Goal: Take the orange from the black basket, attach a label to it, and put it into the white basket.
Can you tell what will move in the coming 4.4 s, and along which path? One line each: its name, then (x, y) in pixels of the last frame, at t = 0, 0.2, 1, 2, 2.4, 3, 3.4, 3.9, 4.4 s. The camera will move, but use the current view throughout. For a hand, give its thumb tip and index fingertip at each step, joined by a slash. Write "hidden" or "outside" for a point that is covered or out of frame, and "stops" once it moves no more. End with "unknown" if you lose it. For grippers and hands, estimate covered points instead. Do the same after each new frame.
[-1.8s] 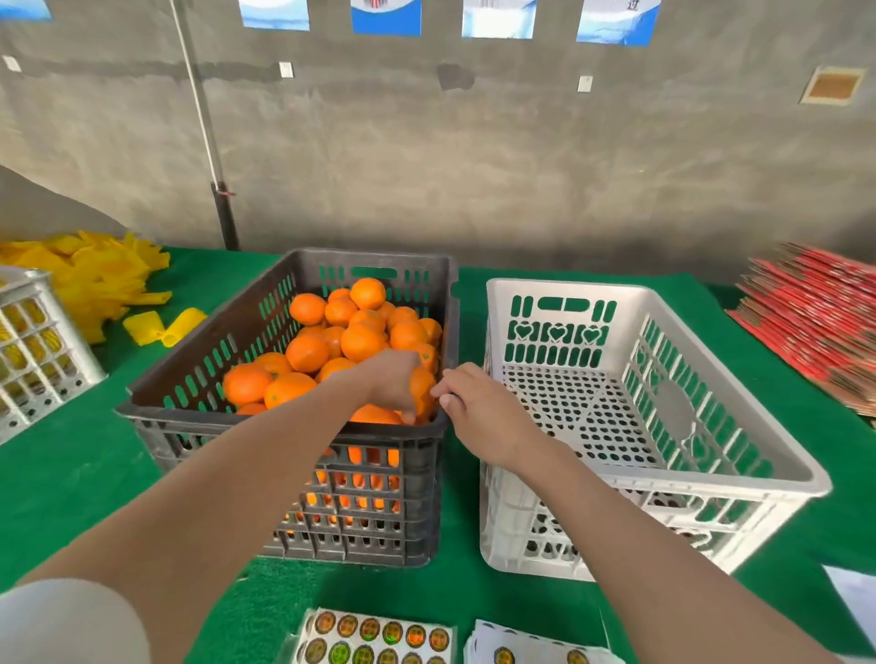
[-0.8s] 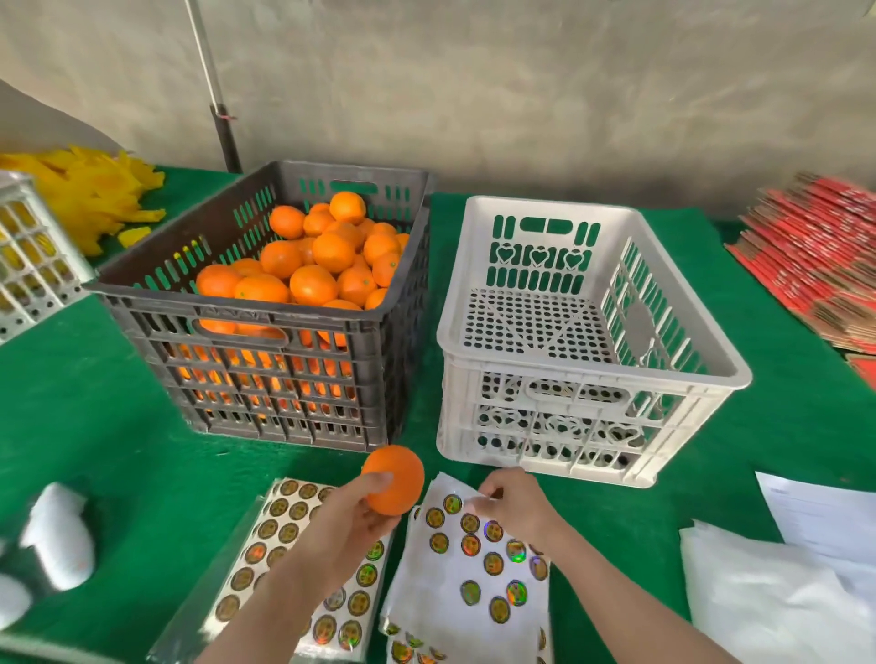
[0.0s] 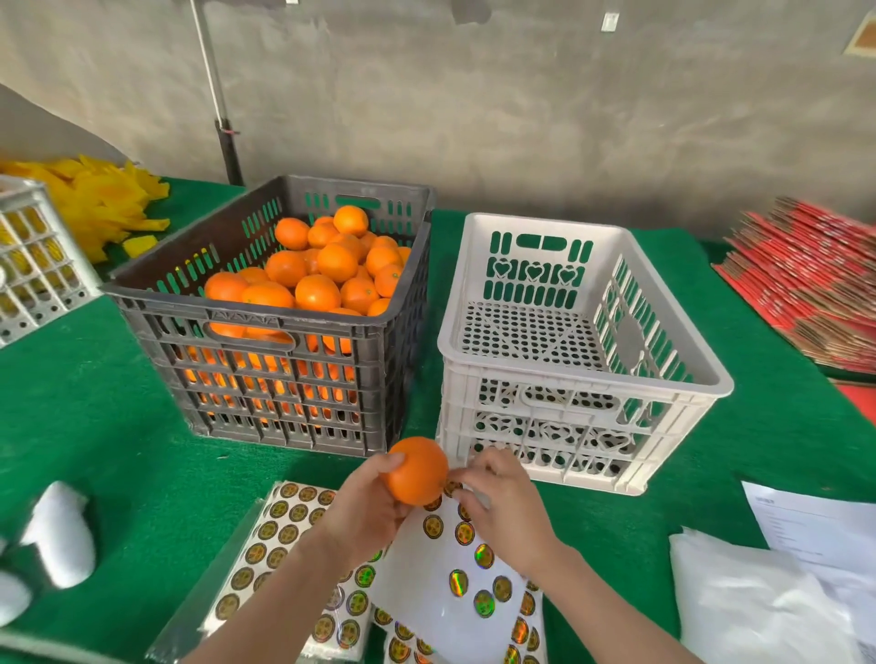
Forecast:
orange: (416, 470) (418, 473) (427, 444) (454, 319) (523, 359) (497, 377) stops
orange: hidden hidden hidden hidden hidden hidden (357, 292) (391, 382) (426, 472)
round gold sticker: (453, 489) (452, 499) (455, 437) (474, 323) hidden hidden hidden hidden hidden
left hand: (421, 470)/(422, 456) (420, 473)/(431, 466) (445, 475)/(436, 423) (456, 316)/(456, 319) unknown
right hand: (459, 493)/(445, 477) (454, 492)/(450, 491) (455, 430)/(450, 444) (439, 322)/(454, 285) (506, 369)/(505, 349) (481, 272)/(471, 267) (453, 499)/(476, 504) (452, 479)/(451, 489) (458, 475)/(459, 462)

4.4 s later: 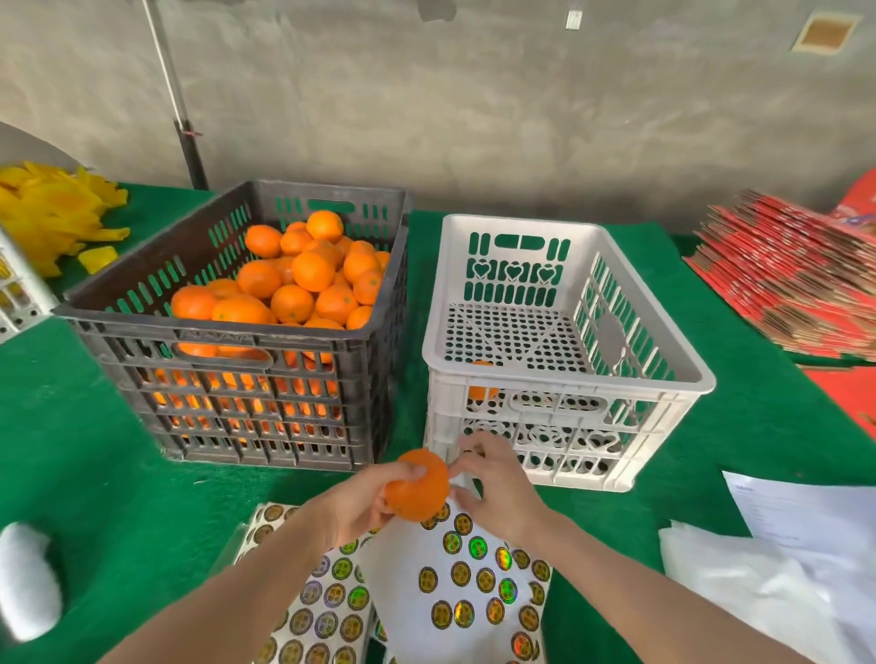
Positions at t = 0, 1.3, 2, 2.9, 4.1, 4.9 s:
orange: (416, 485) (442, 381) (433, 342) (539, 408) stops
orange: hidden hidden hidden hidden (381, 393) (392, 460)
partly used sticker sheet: (452, 575) (435, 522) (435, 522) (435, 522) (438, 571) (437, 561)
round gold sticker: hidden (482, 382) (449, 347) hidden hidden hidden
left hand: (431, 476)/(428, 469) (468, 390)/(458, 338) (434, 309)/(452, 299) (344, 319)/(343, 296) (388, 418)/(399, 399) (398, 452)/(421, 460)
right hand: (449, 486)/(449, 473) (476, 377)/(482, 388) (444, 341)/(452, 272) (484, 331)/(485, 302) (447, 497)/(423, 484) (431, 487)/(424, 484)

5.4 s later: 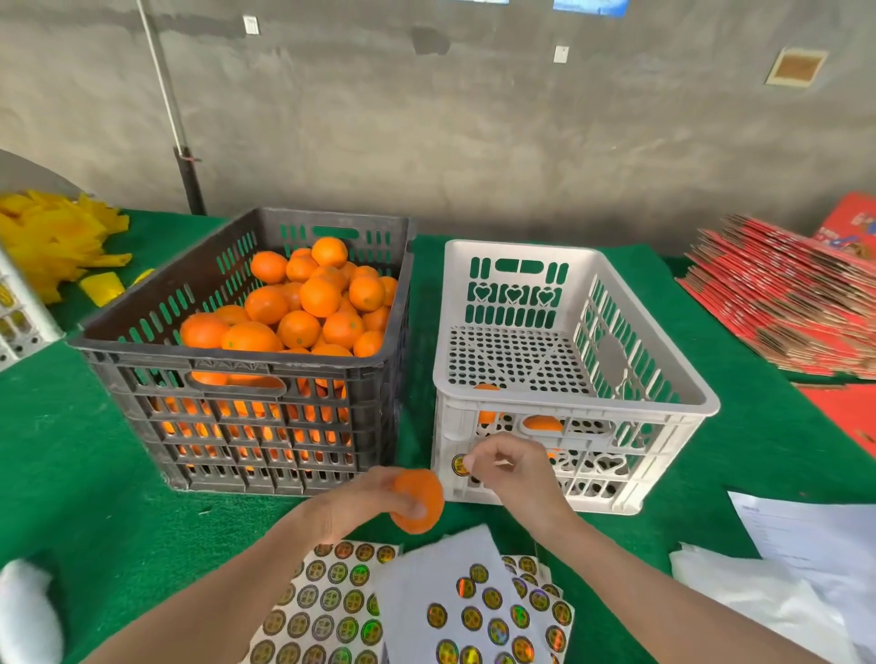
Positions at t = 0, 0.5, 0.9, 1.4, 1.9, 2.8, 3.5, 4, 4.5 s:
orange: (416, 500) (432, 392) (435, 374) (470, 287) (530, 402) (515, 369) stops
orange: hidden hidden hidden hidden (340, 319) (346, 238) (445, 487) (422, 431) (425, 455)
partly used sticker sheet: (452, 602) (452, 602) (452, 602) (452, 602) (449, 595) (445, 586) (459, 583) (404, 505) (414, 518)
round gold sticker: (461, 465) (455, 386) (459, 374) (482, 282) hidden hidden hidden hidden hidden
round gold sticker: hidden hidden hidden hidden hidden hidden hidden (462, 481) (479, 457)
left hand: (432, 517)/(433, 486) (435, 385)/(450, 371) (443, 374)/(445, 351) (407, 259)/(398, 242) (336, 310)/(337, 295) (371, 267)/(334, 215) (450, 494)/(458, 504) (417, 415)/(449, 424) (425, 448)/(448, 452)
right hand: (461, 460)/(462, 468) (460, 384)/(452, 380) (453, 375)/(467, 364) (450, 305)/(459, 265) (521, 396)/(504, 352) (470, 550)/(467, 529) (460, 473)/(458, 452) (460, 480)/(450, 471) (484, 461)/(489, 471)

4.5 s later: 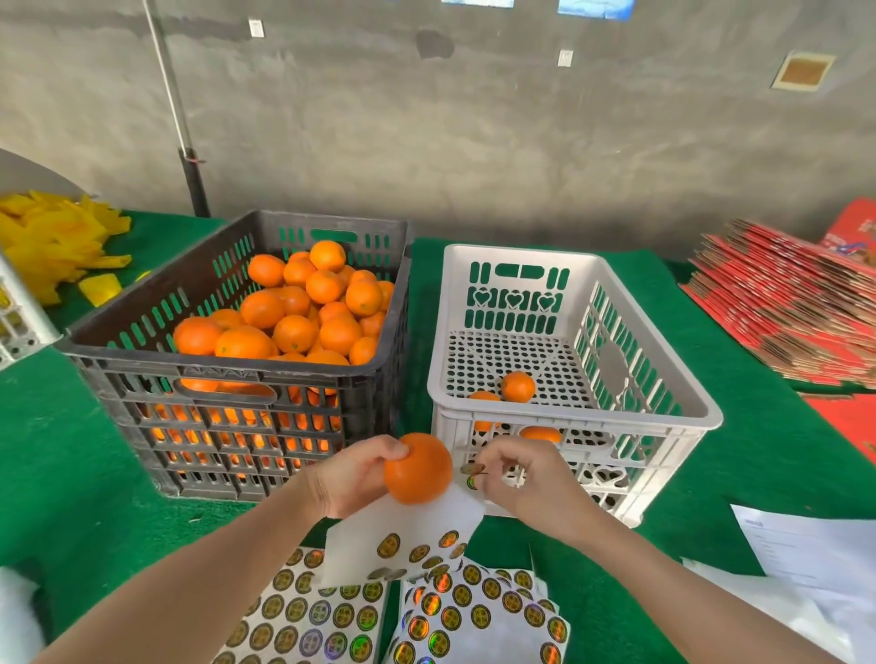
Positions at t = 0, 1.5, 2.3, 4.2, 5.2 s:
orange: (418, 467) (437, 416) (445, 403) (543, 392) (543, 392)
orange: hidden hidden hidden (327, 366) (398, 299)
partly used sticker sheet: (404, 534) (443, 591) stops
round gold sticker: (472, 470) (462, 421) (460, 422) hidden hidden
round gold sticker: hidden hidden hidden (422, 300) (449, 287)
left hand: (416, 461)/(442, 463) (443, 399)/(475, 402) (450, 403)/(483, 392) (318, 388)/(338, 349) (398, 285)/(415, 270)
right hand: (478, 474)/(482, 485) (460, 415)/(455, 424) (423, 445)/(440, 363) (420, 334)/(418, 301) (438, 301)/(441, 288)

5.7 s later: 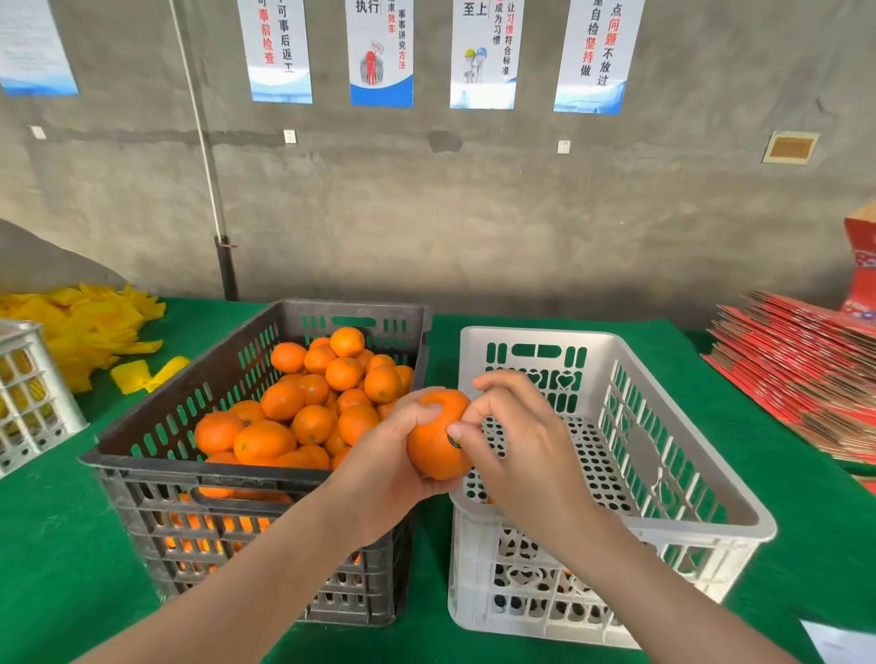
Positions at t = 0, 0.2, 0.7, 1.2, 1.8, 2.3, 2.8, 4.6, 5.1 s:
orange: (441, 434) (442, 431) (516, 389) (623, 531) stops
orange: hidden hidden hidden hidden hidden hidden hidden (319, 426) (335, 381)
round gold sticker: (456, 437) (457, 429) (526, 385) hidden hidden hidden hidden hidden hidden
left hand: (442, 413)/(459, 390) (440, 409)/(457, 388) (465, 408)/(475, 391) (461, 458)/(482, 433) (398, 650)/(408, 639) outside (458, 660)/(450, 655) (311, 420)/(322, 412) (337, 382)/(337, 377)
right hand: (454, 420)/(468, 430) (446, 420)/(459, 396) (498, 412)/(512, 357) (575, 494)/(571, 452) outside (492, 631)/(479, 631) (512, 626)/(492, 594) (349, 410)/(338, 355) (369, 381)/(363, 368)

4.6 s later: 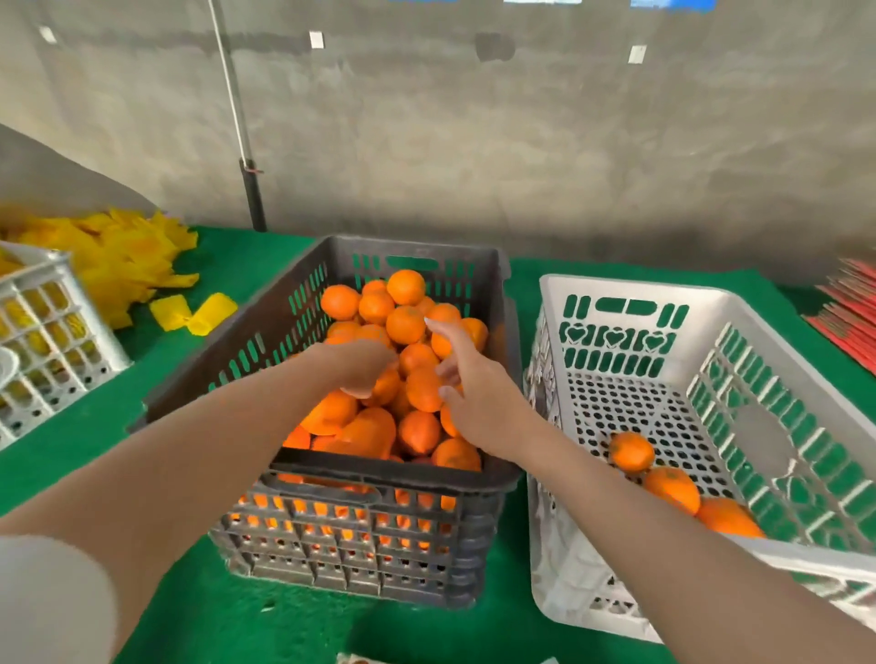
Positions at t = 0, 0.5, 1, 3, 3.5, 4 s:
orange: (379, 383) (402, 337) (486, 360) (568, 429) stops
orange: hidden hidden hidden (432, 353) (536, 477) outside
round gold sticker: hidden (462, 337) (534, 376) hidden hidden hidden
left hand: (379, 382)/(389, 372) (418, 344)/(415, 337) (510, 345)/(528, 338) (445, 377)/(413, 330) (581, 584)/(523, 404) outside
right hand: (438, 382)/(425, 313) (466, 348)/(461, 333) (535, 364)/(534, 372) (637, 420)/(620, 422) outside/(502, 619) outside

